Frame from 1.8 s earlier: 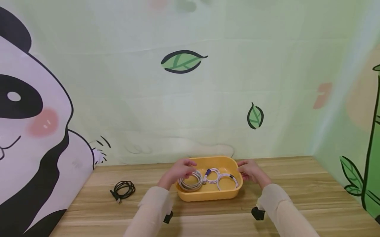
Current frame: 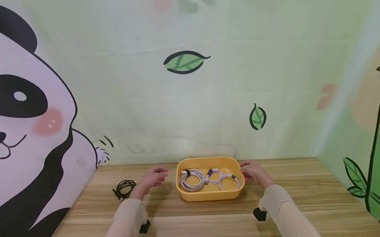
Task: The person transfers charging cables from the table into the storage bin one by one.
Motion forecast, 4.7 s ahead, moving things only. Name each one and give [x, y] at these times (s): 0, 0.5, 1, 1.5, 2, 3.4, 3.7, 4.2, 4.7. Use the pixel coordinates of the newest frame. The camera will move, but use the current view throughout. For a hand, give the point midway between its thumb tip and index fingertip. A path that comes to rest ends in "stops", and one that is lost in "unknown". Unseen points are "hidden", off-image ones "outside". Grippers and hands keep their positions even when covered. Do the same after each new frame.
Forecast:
left hand: [168, 168] [156, 169] [147, 171] [138, 175] [132, 179] [123, 184] stops

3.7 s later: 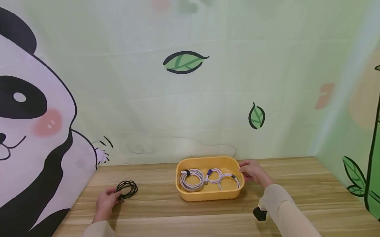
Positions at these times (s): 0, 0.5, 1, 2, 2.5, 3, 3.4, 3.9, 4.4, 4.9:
coiled black charging cable: [126, 190] [126, 190] [126, 189] [127, 190] [128, 189] [131, 187] [133, 187] [136, 185] [139, 184] [142, 183]
left hand: [122, 186] [122, 187] [121, 187] [122, 188] [124, 185] [127, 181] [129, 180] [132, 177] [134, 174] [137, 174]

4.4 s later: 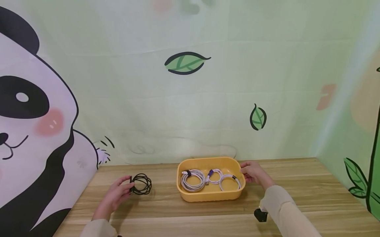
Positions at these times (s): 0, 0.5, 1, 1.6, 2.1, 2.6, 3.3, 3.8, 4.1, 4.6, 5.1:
coiled black charging cable: [141, 184] [144, 184] [147, 183] [154, 179] [161, 174] [172, 172] [188, 173] [196, 176] [200, 177] [206, 179] [208, 181]
left hand: [135, 175] [138, 174] [142, 173] [148, 170] [154, 165] [165, 163] [180, 163] [188, 164] [191, 165] [197, 168] [200, 169]

